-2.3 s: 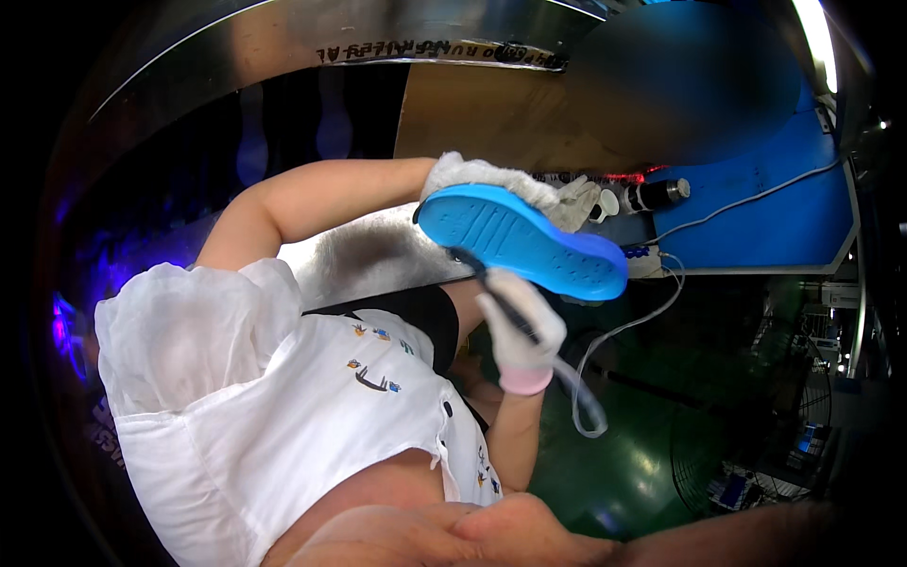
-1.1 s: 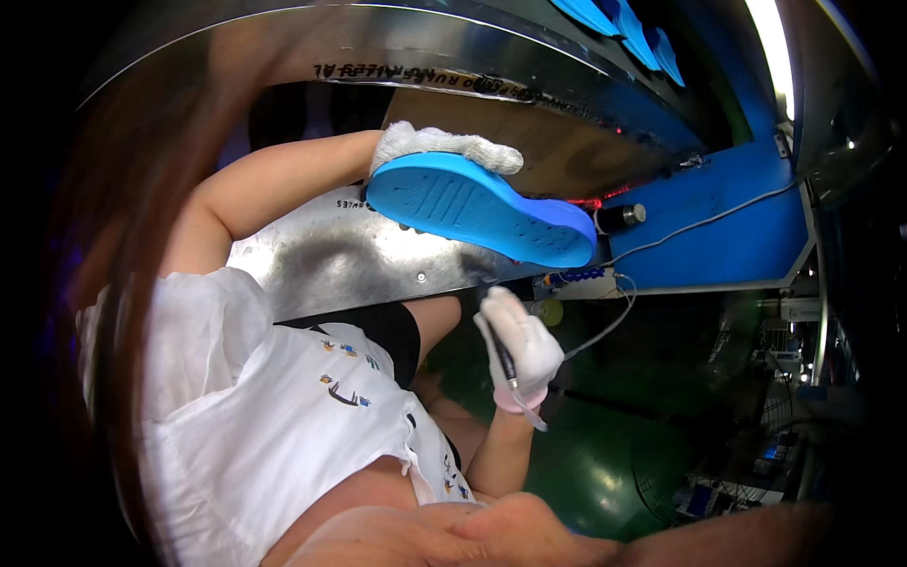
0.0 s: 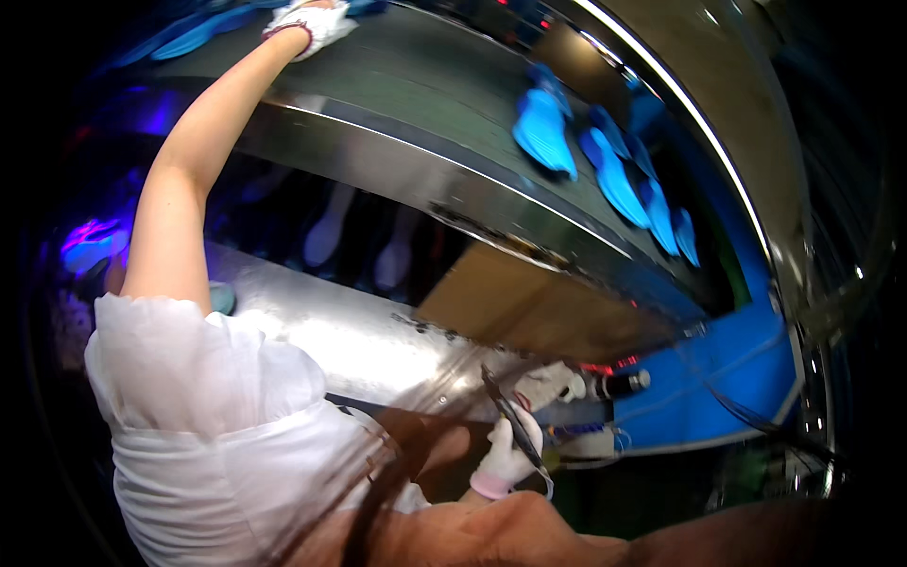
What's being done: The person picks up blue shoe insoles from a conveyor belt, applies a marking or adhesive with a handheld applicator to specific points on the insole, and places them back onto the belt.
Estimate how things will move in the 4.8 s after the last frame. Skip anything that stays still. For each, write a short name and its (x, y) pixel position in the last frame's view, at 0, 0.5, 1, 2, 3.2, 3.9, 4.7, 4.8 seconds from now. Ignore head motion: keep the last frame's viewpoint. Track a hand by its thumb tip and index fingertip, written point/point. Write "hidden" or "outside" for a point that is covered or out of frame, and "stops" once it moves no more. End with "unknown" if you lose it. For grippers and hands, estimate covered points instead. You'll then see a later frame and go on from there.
black applicator brush with tube: (512, 418) (485, 396) (502, 422) (525, 437) (505, 410) (451, 414) (461, 431) (476, 431)
blue shoe insole: (198, 34) (214, 28) (240, 23) (456, 359) (493, 383) (498, 361) (492, 401) (496, 397)
left hand: (350, 24)/(325, 21) (210, 19)/(183, 25) (239, 41)/(230, 29) (440, 353)/(444, 346) (463, 355)/(493, 383) (468, 321)/(503, 361) (462, 373)/(508, 357) (458, 375)/(510, 355)
right hand: (498, 421)/(514, 409) (472, 398)/(483, 387) (494, 423)/(508, 415) (529, 439)/(531, 435) (500, 407)/(513, 402) (457, 409)/(469, 408) (450, 429)/(461, 418) (456, 428)/(468, 417)

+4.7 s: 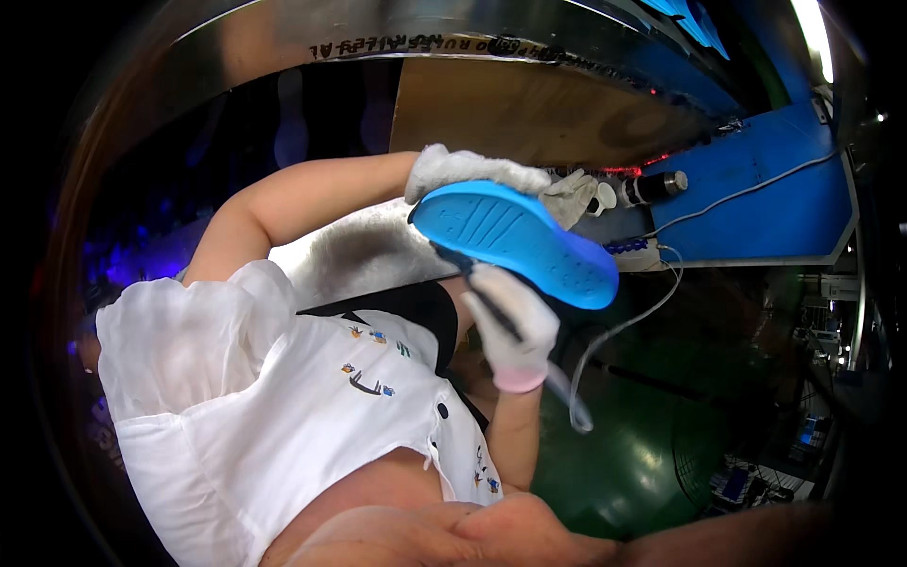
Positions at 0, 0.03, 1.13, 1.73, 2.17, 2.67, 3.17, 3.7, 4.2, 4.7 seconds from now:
black applicator brush with tube: (485, 298) (503, 293) (547, 300) (509, 269) (590, 313) (553, 249) (484, 213) (472, 224) (486, 226) (534, 267)
blue shoe insole: (516, 242) (519, 237) (524, 208) (569, 225) outside outside stops
left hand: (469, 220)/(520, 185) (466, 223)/(522, 183) (526, 156)/(550, 156) (534, 167)/(580, 216) outside unknown
right hand: (472, 298)/(480, 282) (478, 294)/(489, 279) (521, 300)/(533, 287) (508, 267)/(526, 258) (573, 307)/(596, 286) (539, 251)/(549, 235) (486, 238)/(496, 220) (456, 228)/(471, 209) (473, 232)/(486, 213) (526, 268)/(537, 256)

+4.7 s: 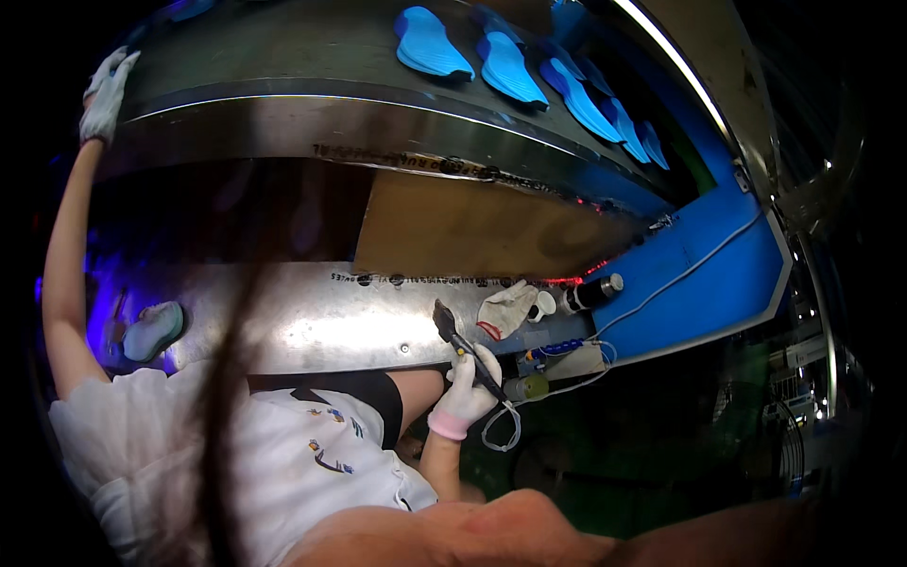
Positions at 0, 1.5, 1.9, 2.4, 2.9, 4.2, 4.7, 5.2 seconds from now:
black applicator brush with tube: (471, 356) (431, 343) (470, 354) (406, 369) (415, 368) (467, 371) (478, 349) (478, 377)
blue shoe insole: hidden (434, 316) (448, 322) (447, 298) (454, 295) (453, 308) (476, 302) (409, 41)
right hand: (463, 357)/(473, 347) (429, 338)/(441, 333) (447, 345)/(456, 340) (409, 357)/(424, 350) (414, 365)/(422, 354) (454, 379)/(461, 362) (451, 354)/(467, 343) (467, 380)/(486, 367)

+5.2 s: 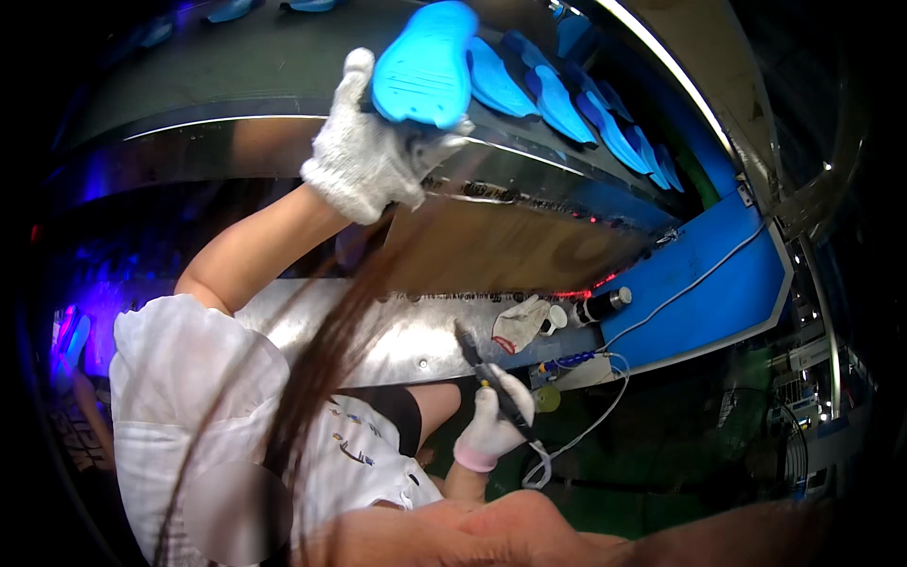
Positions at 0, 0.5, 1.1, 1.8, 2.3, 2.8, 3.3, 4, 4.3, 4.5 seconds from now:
black applicator brush with tube: (496, 387) (495, 391) (460, 342) (433, 312) (475, 369) (532, 394) (512, 380) (505, 350) (511, 359) (478, 371)
blue shoe insole: (427, 65) (407, 67) (407, 67) (407, 67) (407, 67) (407, 67) (407, 67) hidden hidden hidden
blue shoe insole: hidden (317, 3) (317, 3) (329, 3) outside (482, 310) (446, 320) (481, 328) (489, 330) (479, 319)
left hand: (367, 60)/(452, 96) (569, 182)/(555, 132) (266, 42)/(271, 29) (299, 29)/(305, 11) outside (419, 375)/(427, 369) (421, 287)/(449, 322) (438, 306)/(479, 333) (439, 312)/(484, 346) (430, 299)/(480, 324)
right hand: (486, 390)/(504, 377) (479, 391)/(495, 381) (446, 339)/(461, 328) (418, 311)/(432, 301) (464, 366)/(473, 357) (529, 392)/(536, 389) (520, 383)/(519, 380) (478, 352)/(492, 347) (491, 357)/(505, 353) (461, 363)/(479, 354)

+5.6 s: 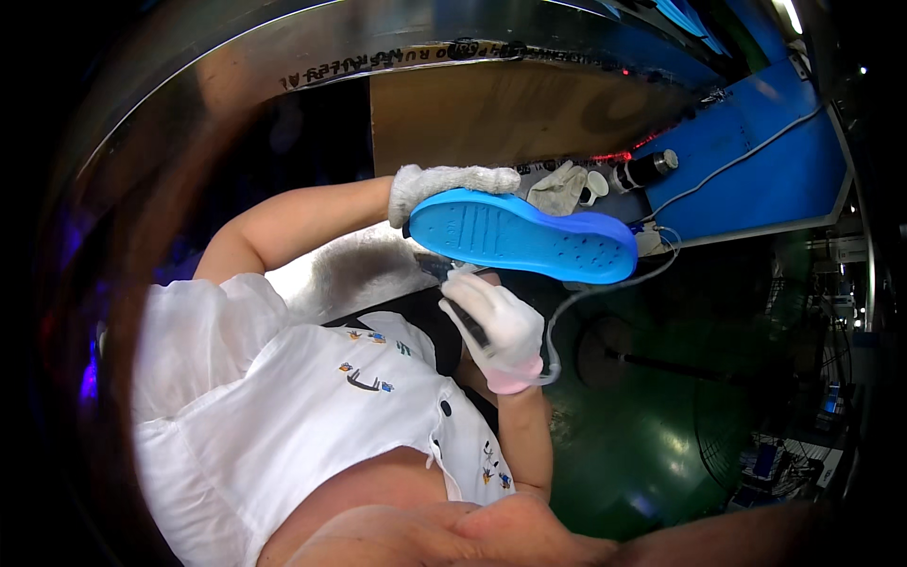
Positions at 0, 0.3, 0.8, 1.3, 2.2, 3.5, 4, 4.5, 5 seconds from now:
black applicator brush with tube: (456, 301) (473, 298) (485, 307) (524, 317) (585, 321) (448, 219) (510, 263) (565, 276) (544, 264)
blue shoe insole: (523, 237) (521, 236) (515, 228) (513, 210) outside outside outside outside hidden
blue shoe insole: hidden hidden hidden hidden hidden outside outside (454, 193) (454, 218)
left hand: (495, 183)/(513, 209) (470, 240)/(515, 181) (464, 227)/(523, 178) (482, 188)/(519, 156) outside (182, 4)/outside (189, 10)/outside (405, 286)/(413, 277) (413, 191)/(455, 225)
right hand: (460, 299)/(465, 281) (472, 301)/(476, 284) (492, 307)/(493, 291) (523, 304)/(527, 288) (568, 325)/(588, 310) (435, 224)/(448, 209) (497, 265)/(507, 251) (563, 274)/(570, 268) (554, 269)/(553, 265)

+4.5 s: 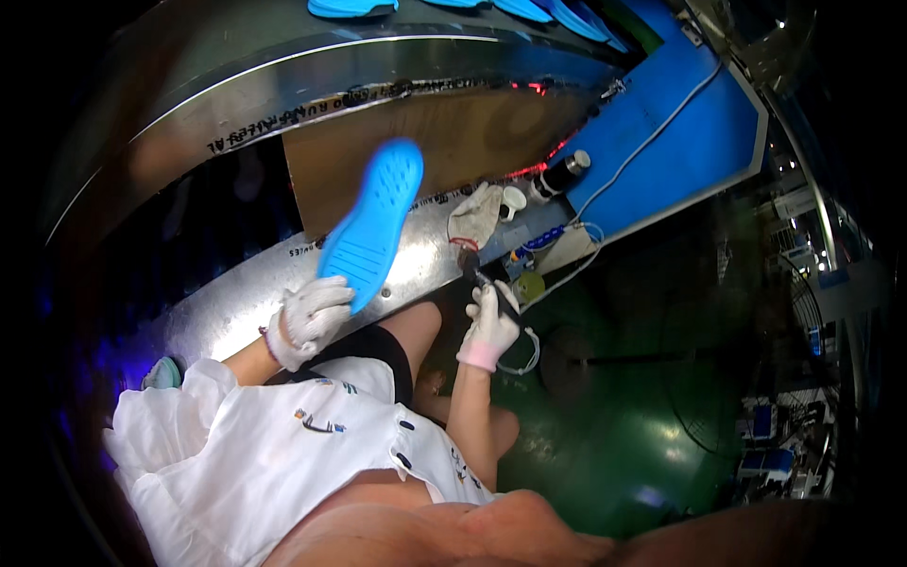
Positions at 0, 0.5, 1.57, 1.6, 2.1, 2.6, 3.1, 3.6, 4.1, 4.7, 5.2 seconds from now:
black applicator brush with tube: (492, 291) (471, 284) (386, 302) (382, 305) (406, 298) (412, 292) (428, 302) (422, 323) (443, 335) (493, 327) (459, 296)
blue shoe insole: (371, 227) (379, 254) (415, 231) (414, 230) (415, 223) (439, 260) (438, 254) (428, 246) (427, 236) (385, 174) outside
left hand: (339, 320)/(344, 311) (339, 233)/(381, 259) (372, 240)/(414, 232) (371, 238)/(413, 231) (357, 205)/(415, 232) (402, 216)/(425, 245) (388, 259)/(427, 215) (383, 248)/(420, 213) (385, 217)/(417, 191) (300, 125)/(374, 168) outside
right hand: (489, 289)/(497, 283) (480, 286)/(480, 283) (382, 299)/(383, 286) (390, 296)/(393, 282) (398, 296)/(407, 283) (393, 309)/(394, 289) (413, 309)/(414, 292) (423, 322)/(416, 305) (439, 318)/(434, 302) (452, 323)/(470, 305) (440, 300)/(445, 280)

